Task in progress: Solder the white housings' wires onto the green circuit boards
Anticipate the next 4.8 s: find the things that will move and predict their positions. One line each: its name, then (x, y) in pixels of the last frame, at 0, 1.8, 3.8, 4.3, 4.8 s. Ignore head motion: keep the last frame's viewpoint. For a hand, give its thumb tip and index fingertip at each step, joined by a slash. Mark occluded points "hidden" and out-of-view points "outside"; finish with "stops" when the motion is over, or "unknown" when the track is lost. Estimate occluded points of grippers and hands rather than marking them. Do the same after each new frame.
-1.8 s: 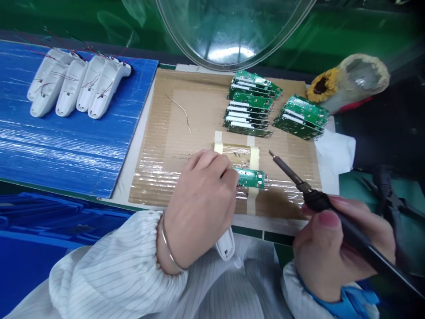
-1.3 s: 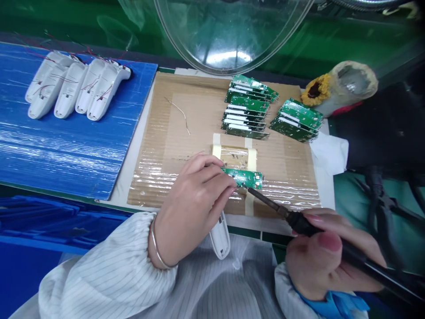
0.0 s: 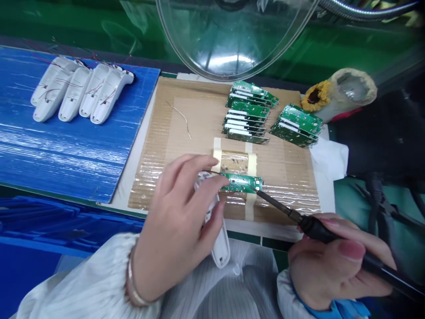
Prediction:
black soldering iron: (335, 239) (289, 191) (298, 199) (299, 199) (301, 199)
white housing with wires: (214, 222) outside stops
white housing with wires: (110, 94) (165, 214) (177, 212) (177, 211) (172, 200)
left hand: (216, 198)/(228, 182) (177, 157)/(187, 158) (215, 171)/(213, 178) (216, 170)/(213, 178) (183, 178)/(210, 176)
right hand: (352, 241)/(333, 226) (255, 187)/(260, 159) (291, 192)/(277, 188) unknown

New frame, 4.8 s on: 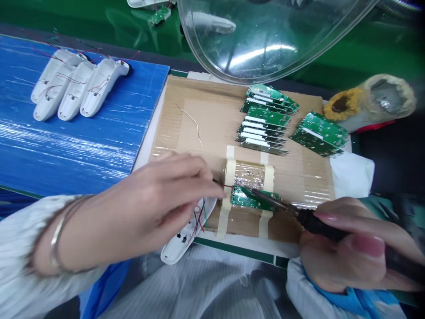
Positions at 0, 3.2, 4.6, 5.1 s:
black soldering iron: (335, 233) outside hidden (320, 233)
white housing with wires: (189, 229) (178, 168) (180, 172) (182, 168)
left hand: (198, 197)/(228, 197) (220, 188)/(231, 191) (224, 194)/(226, 195) (222, 189)/(225, 195)
right hand: (353, 222)/(317, 214) (407, 161)/outside unknown

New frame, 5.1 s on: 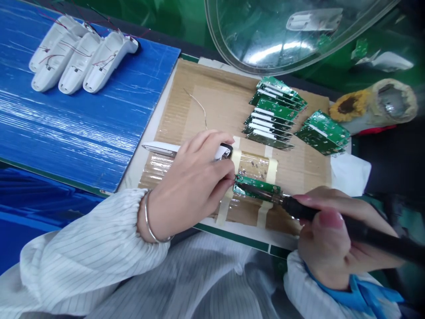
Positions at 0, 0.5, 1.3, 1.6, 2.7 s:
black soldering iron: (322, 219) (318, 229) (270, 231) (270, 228) (269, 224)
white housing with wires: (188, 152) (189, 152) (228, 210) stops
left hand: (227, 176)/(229, 183) (219, 175)/(222, 176) (242, 220)/(231, 223) (253, 227)/(249, 229) (209, 216)/(221, 206)
right hand: (310, 205)/(301, 197) (285, 216)/(304, 193) (223, 233)/(261, 190) stops

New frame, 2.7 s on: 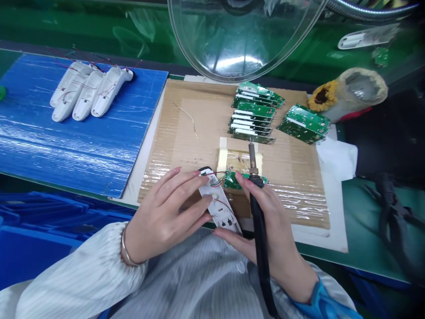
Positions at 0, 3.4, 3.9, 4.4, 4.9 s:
black soldering iron: (258, 213) hidden (332, 229) (351, 161) hidden
white housing with wires: (219, 204) (229, 224) (216, 214) (103, 16) (217, 39)
green circuit board: (244, 181) (248, 182) (249, 189) outside hidden
white housing with wires: (109, 90) (109, 90) (109, 90) (109, 90) (151, 137)
left hand: (204, 211)/(212, 200) (237, 194)/(238, 196) (208, 202)/(228, 189) (105, 31)/outside (150, 144)/(155, 139)

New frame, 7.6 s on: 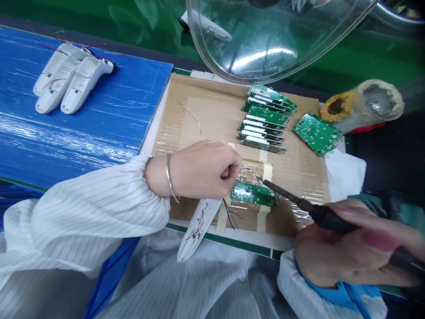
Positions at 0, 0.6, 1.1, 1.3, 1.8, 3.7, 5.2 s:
black soldering iron: (345, 228) (340, 217) (339, 226) (326, 230) (314, 227) outside hidden
white housing with wires: (201, 222) (194, 231) (178, 176) (178, 177) (180, 177) (174, 177) (175, 174)
left hand: (228, 179)/(225, 184) (213, 203)/(227, 212) (218, 194)/(226, 196) (222, 189)/(226, 194) (223, 190)/(225, 194) (224, 185)/(226, 189) (225, 183)/(228, 187)
right hand: (379, 232)/(354, 209) (329, 211)/(335, 193) (352, 222)/(324, 205) (326, 216)/(308, 210) (310, 217)/(299, 212) outside unknown

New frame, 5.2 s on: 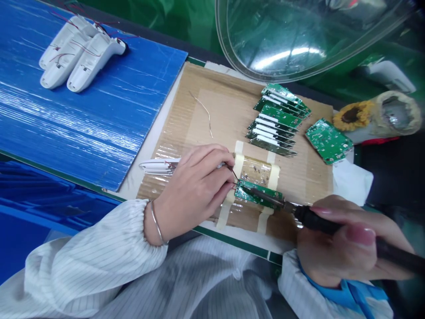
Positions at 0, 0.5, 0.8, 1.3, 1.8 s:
black soldering iron: hidden (329, 226) (324, 224) (351, 225) hidden
white housing with wires: (181, 166) (180, 166) (181, 166) (181, 165) (202, 208)
left hand: (231, 181)/(233, 184) (232, 182)/(233, 185) (232, 183)/(232, 186) (233, 182)/(232, 186) (198, 236)/(215, 195)

